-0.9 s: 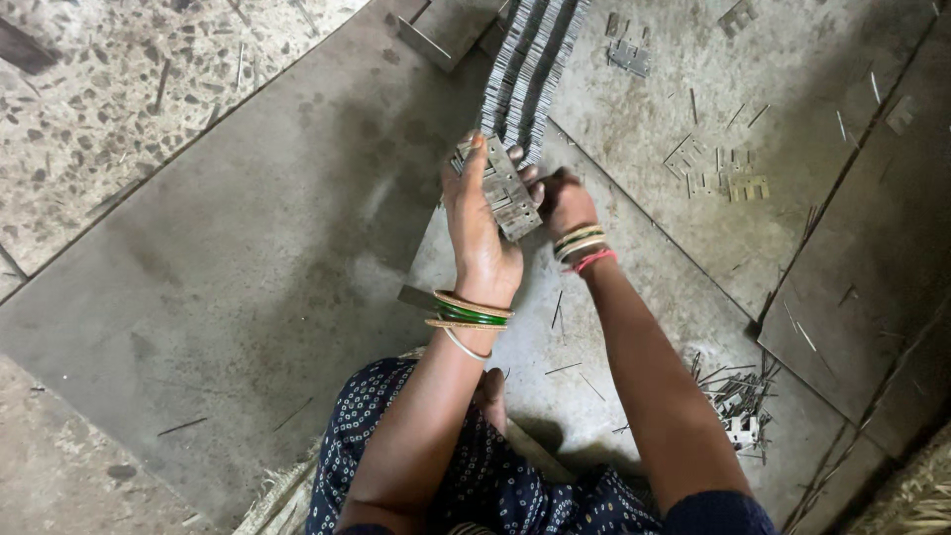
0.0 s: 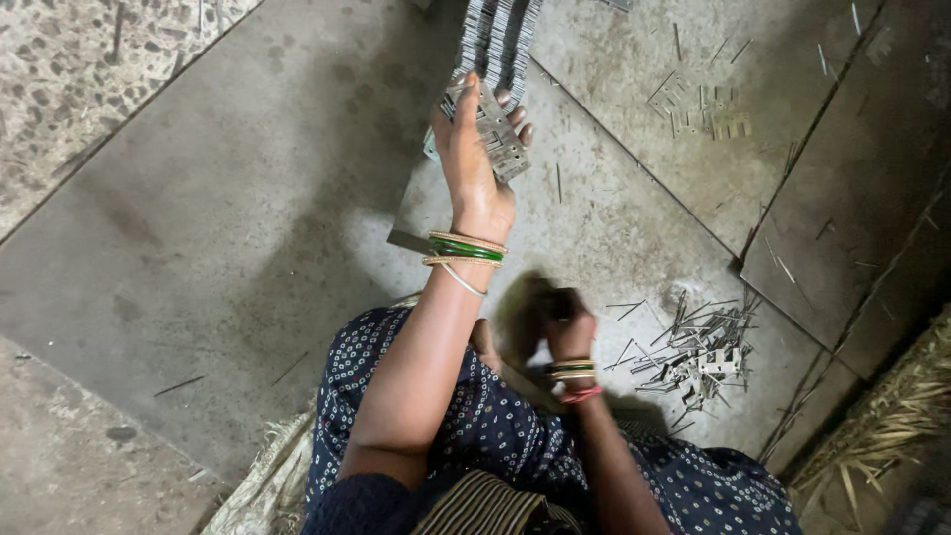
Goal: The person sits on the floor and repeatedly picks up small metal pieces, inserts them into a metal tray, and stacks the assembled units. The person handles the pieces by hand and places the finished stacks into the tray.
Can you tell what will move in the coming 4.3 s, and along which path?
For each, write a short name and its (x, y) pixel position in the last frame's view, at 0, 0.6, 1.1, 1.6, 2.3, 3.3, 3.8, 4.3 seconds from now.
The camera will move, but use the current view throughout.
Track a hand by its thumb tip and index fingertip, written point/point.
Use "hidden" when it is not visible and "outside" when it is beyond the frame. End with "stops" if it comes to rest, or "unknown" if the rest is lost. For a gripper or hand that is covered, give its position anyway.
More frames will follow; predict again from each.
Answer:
stack of slotted metal plates: (487, 131) (480, 136) (505, 142) (520, 219) (530, 261) (553, 301) (567, 296) (578, 308)
small dark bundle of metal pieces: (562, 305) (510, 227) (715, 329) (673, 347) (673, 311) (566, 309) (585, 314) (595, 318)
left hand: (471, 83)/(469, 83) (463, 87)/(470, 89) (497, 98)/(491, 96) (522, 180)/(523, 175) (551, 232)/(547, 229) (581, 245)/(572, 227) (581, 252)/(577, 230) (584, 317)/(599, 307)
right hand: (546, 307)/(551, 297) (493, 220)/(498, 211) (691, 314)/(692, 308) (656, 341)/(667, 339) (666, 300)/(681, 304) (558, 312)/(568, 290) (577, 324)/(626, 282) (583, 320)/(628, 278)

